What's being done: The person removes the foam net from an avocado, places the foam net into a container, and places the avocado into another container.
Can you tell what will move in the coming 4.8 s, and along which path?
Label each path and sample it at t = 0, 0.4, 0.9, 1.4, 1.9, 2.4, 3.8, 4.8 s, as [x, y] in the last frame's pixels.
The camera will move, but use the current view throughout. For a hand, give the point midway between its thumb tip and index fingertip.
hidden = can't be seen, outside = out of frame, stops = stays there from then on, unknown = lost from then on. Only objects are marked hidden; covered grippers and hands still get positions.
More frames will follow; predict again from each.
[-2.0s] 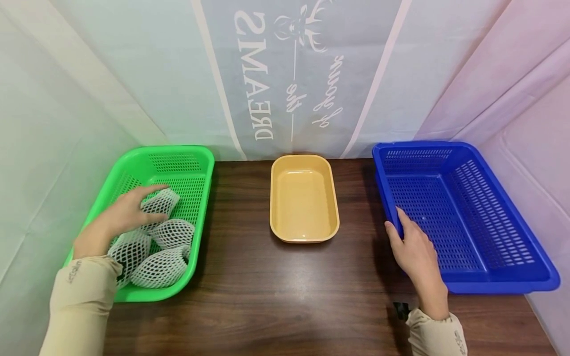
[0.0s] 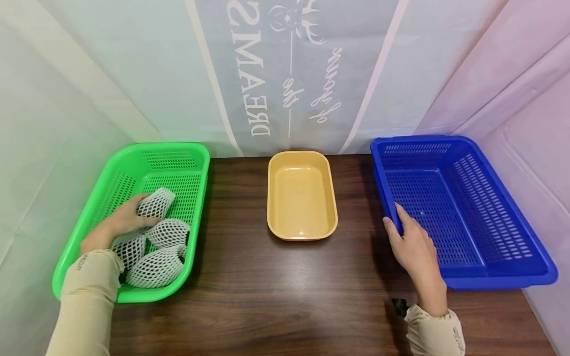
dark green avocado: [152, 208] [151, 205] [150, 196] [154, 192] [160, 190] [183, 197] [228, 231] [266, 264]
white foam net: [156, 205] [155, 202] [155, 194] [159, 190] [167, 188] [191, 196] [237, 231] [274, 264]
left hand: [155, 208] [155, 204] [156, 195] [156, 190] [163, 189] [188, 197] [235, 232] [275, 267]
right hand: [398, 210] [398, 210] [398, 209] [398, 210] [398, 210] [398, 210] [392, 212] [346, 235]

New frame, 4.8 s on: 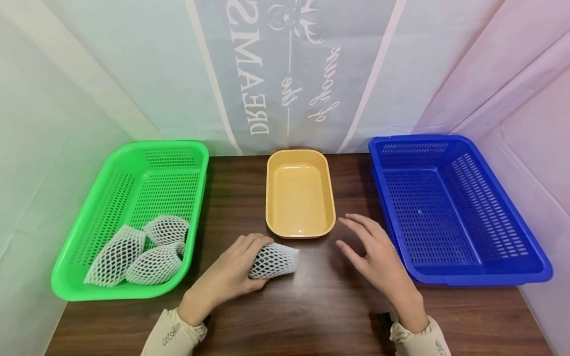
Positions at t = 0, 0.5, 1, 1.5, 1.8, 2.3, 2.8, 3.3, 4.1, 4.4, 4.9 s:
dark green avocado: [265, 261] [281, 267] [286, 267] [284, 266] [286, 263] [288, 263] [291, 263] [296, 263] [302, 264] [304, 263] [307, 264]
white foam net: [272, 261] [288, 267] [293, 267] [289, 266] [289, 263] [289, 263] [290, 263] [293, 263] stops
left hand: [273, 264] [290, 270] [296, 270] [284, 270] stops
right hand: [344, 233] [331, 251] [327, 261] [327, 265] [326, 266] [322, 265] [319, 264] [319, 265] [316, 264] stops

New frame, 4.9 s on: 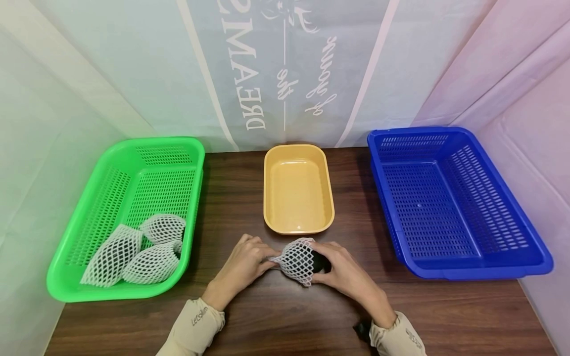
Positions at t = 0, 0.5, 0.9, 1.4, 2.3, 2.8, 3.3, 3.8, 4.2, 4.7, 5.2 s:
dark green avocado: [306, 261] [308, 261] [309, 261] [314, 260] [325, 254] [330, 250] [340, 244] [363, 234] [398, 222] [424, 214] [426, 218]
white foam net: [295, 261] [295, 261] [296, 262] [295, 261] [285, 253] [283, 249] [282, 236] [289, 222] [292, 212] [294, 201] [296, 184]
left hand: [283, 263] [283, 263] [282, 264] [280, 265] [269, 256] [267, 254] [266, 241] [272, 225] [276, 216] [280, 204] [283, 184]
right hand: [313, 263] [313, 264] [314, 264] [317, 264] [324, 257] [332, 252] [344, 247] [367, 238] [404, 223] [433, 213] [437, 215]

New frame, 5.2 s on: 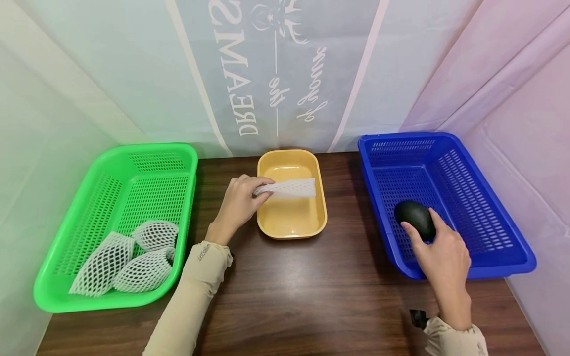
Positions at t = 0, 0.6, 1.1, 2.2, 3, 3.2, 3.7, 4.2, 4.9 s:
dark green avocado: [415, 220] [409, 226] [406, 231] [406, 236] [400, 234] stops
left hand: [276, 188] [279, 177] [280, 173] [277, 181] [270, 183] [269, 184] [261, 190] [248, 194] [231, 198]
right hand: [426, 216] [417, 223] [414, 227] [412, 229] [416, 218] [412, 216] [396, 215] [388, 215] [381, 215]

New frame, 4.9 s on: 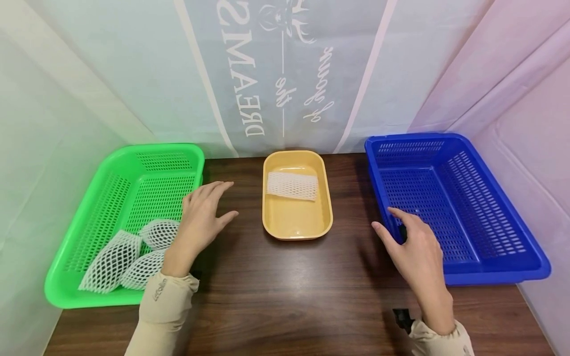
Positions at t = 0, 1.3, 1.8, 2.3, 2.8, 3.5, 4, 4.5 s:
avocado wrapped in white foam net: [159, 234] [159, 234] [159, 234] [159, 234] [159, 234] [159, 234] [159, 234] [171, 232]
left hand: [237, 198] [195, 217] [175, 210] [171, 210] [170, 224] [176, 236] stops

